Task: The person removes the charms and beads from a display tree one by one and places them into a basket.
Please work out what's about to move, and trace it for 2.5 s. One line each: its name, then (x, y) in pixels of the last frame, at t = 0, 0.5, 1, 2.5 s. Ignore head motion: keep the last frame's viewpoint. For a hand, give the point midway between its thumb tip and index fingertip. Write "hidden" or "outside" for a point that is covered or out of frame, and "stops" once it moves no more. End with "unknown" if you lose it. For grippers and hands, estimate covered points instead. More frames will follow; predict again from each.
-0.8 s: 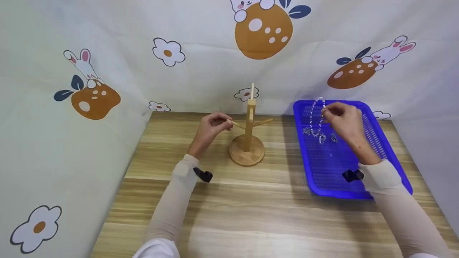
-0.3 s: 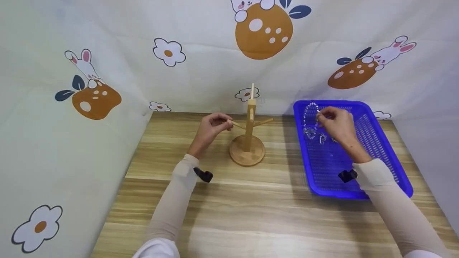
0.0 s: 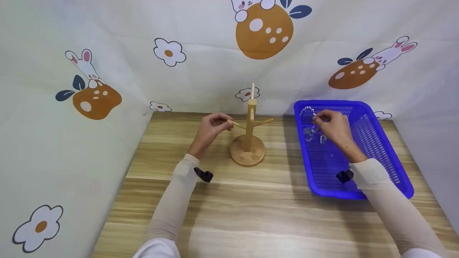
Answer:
clear beaded necklace: (309, 123) (311, 125) (316, 131) (322, 138)
right hand: (312, 121) (317, 122) (325, 126) (342, 133)

